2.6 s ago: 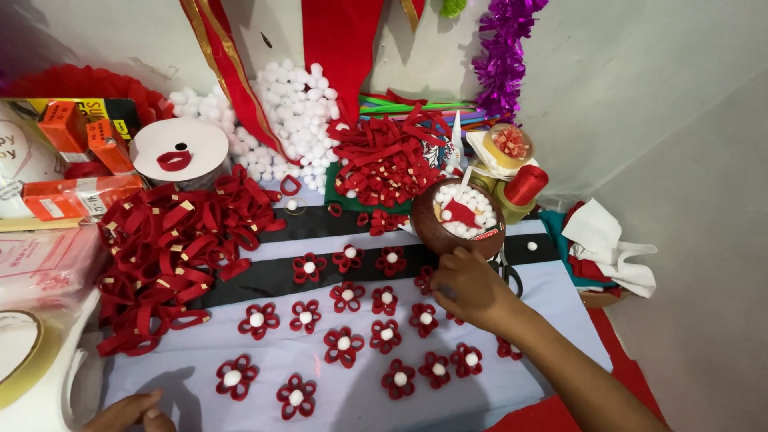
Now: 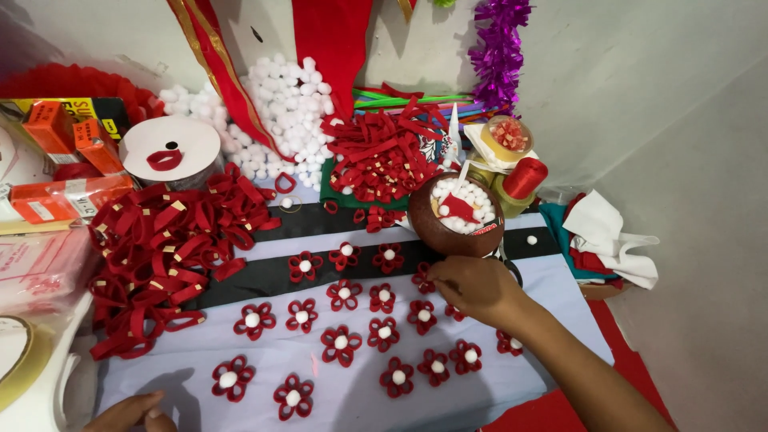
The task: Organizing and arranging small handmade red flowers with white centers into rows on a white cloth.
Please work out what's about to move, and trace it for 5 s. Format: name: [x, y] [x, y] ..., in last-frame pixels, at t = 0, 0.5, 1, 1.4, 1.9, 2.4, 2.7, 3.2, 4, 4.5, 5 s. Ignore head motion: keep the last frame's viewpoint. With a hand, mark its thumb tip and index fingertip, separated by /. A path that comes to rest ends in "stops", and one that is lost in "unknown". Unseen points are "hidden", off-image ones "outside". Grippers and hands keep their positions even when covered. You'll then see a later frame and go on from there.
small red ribbon loop petal: hidden hidden hidden [438, 286] [440, 280] [455, 279] [506, 282] [511, 365] [526, 364] [477, 342] [473, 335]
right hand: [439, 282]/[432, 283] [435, 288]/[421, 280] [438, 295]/[434, 295] [447, 294]/[446, 299] [452, 286]/[445, 288] [467, 286]/[462, 288] [520, 294]/[514, 290] [522, 375]/[518, 367] [533, 373]/[530, 371] [484, 355]/[480, 346] [473, 346]/[470, 337]

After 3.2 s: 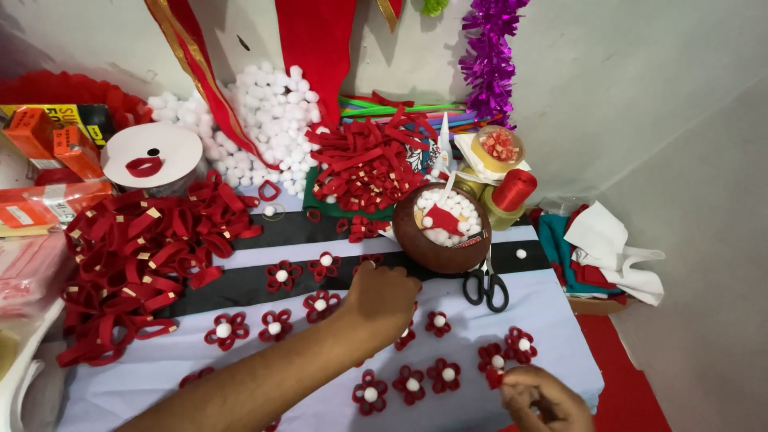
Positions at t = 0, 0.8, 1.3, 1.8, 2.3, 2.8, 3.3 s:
small red ribbon loop petal: [494, 378] [509, 377] [458, 353] [454, 345] [451, 338] [475, 348] [429, 304]
left hand: [396, 310]/[407, 304] [376, 326]/[397, 294] [407, 295]/[413, 291] [427, 325]/[438, 336] [385, 311]/[401, 303] [394, 306]/[406, 299] [387, 301]/[396, 306]
right hand: [505, 388]/[502, 380] [516, 387]/[513, 385] [464, 366]/[461, 357] [453, 357]/[450, 347] [458, 348]/[453, 349] [482, 357]/[477, 356] [437, 308]/[437, 313]

